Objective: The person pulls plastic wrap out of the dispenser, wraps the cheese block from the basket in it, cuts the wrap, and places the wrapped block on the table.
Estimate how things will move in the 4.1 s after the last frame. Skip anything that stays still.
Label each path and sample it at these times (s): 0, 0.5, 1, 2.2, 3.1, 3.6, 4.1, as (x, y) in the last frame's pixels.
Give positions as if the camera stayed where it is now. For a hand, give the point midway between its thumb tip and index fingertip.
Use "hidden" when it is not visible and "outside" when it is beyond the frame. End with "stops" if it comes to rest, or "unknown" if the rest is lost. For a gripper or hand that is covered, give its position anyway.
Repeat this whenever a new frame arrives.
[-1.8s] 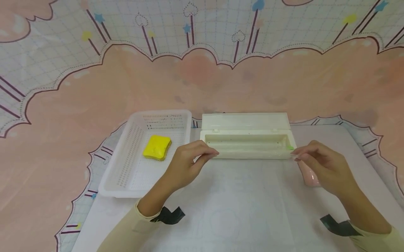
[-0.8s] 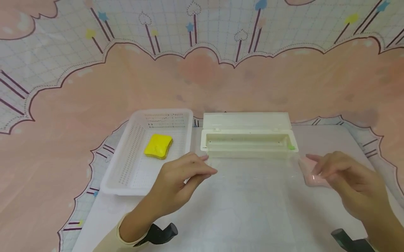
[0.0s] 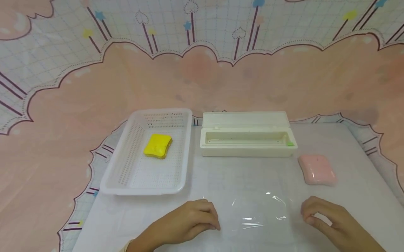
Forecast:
left hand: (213, 229) (214, 232) (214, 231) (210, 228) (213, 227) (211, 221) (214, 219)
right hand: (298, 222) (287, 230) (296, 229) (290, 234) (276, 219) (275, 221) (272, 209)

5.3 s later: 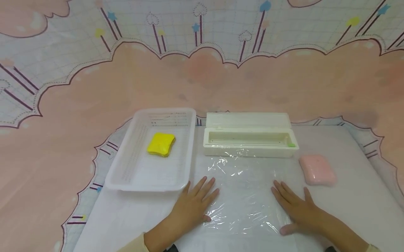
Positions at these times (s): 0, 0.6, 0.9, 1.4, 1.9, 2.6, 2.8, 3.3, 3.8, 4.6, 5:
yellow cheese block: (162, 144) (162, 144) (162, 144) (162, 145) (163, 146) (194, 155) (223, 173) (250, 200) stops
left hand: (211, 206) (172, 142) (154, 135) (153, 142) (156, 141) (188, 151) (216, 166) (246, 193) (250, 191) (252, 200) (244, 199)

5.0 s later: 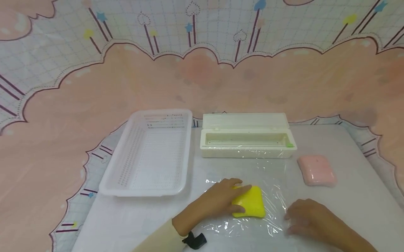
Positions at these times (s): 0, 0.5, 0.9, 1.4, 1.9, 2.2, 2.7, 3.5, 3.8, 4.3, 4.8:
clear plastic wrap sheet: (246, 193) (247, 190) (247, 188) (247, 185) (248, 184) (248, 184) (247, 182) (245, 179) stops
left hand: (242, 201) (209, 233) (209, 226) (210, 227) (213, 224) (211, 219) (209, 205) (229, 213) (234, 214) (234, 210) (237, 211)
right hand: (279, 227) (280, 233) (276, 231) (276, 226) (278, 222) (277, 217) (275, 210) (261, 215) (253, 218) (253, 211) unknown

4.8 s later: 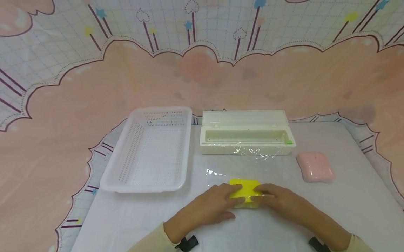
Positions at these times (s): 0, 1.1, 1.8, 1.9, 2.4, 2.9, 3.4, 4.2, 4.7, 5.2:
yellow cheese block: (246, 193) (245, 168) (245, 163) stops
clear plastic wrap sheet: (245, 176) (245, 165) (245, 162) (245, 162) (218, 164) stops
left hand: (236, 209) (234, 158) (236, 161) (236, 160) (259, 142) (280, 142) (281, 143) unknown

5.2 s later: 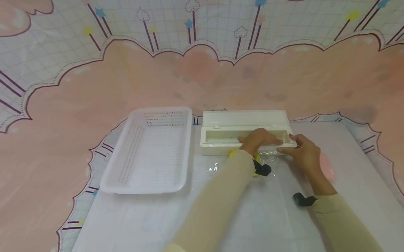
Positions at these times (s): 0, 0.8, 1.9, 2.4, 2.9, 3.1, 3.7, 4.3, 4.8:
yellow cheese block: (245, 162) (245, 162) (245, 162) (245, 162) (245, 162) (245, 162) (249, 179) (254, 188) (251, 187)
clear plastic wrap sheet: (218, 165) (218, 165) (218, 165) (218, 165) (245, 163) (244, 163) (249, 179) (251, 190) (249, 190)
left hand: (271, 139) (231, 138) (199, 139) (207, 141) (238, 162) (236, 160) (239, 177) (242, 174) (235, 184)
right hand: (279, 144) (279, 143) (278, 143) (279, 143) (282, 142) (282, 142) (278, 155) (268, 164) (268, 164)

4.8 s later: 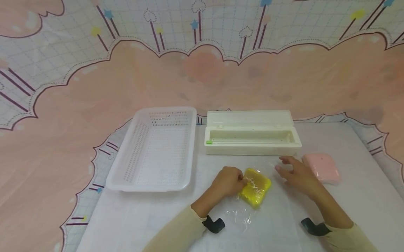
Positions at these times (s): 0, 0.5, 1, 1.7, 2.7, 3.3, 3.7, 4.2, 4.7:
yellow cheese block: (255, 187) (252, 185) (246, 176) stops
clear plastic wrap sheet: (254, 189) (251, 189) (246, 183) (247, 184) (246, 175) stops
left hand: (240, 183) (237, 175) (233, 175) (225, 192) (234, 188) (236, 183) (236, 184) (236, 193) (236, 194)
right hand: (272, 163) (256, 180) (250, 172) (254, 195) (248, 190) (246, 183) (247, 184) (247, 192) (248, 194)

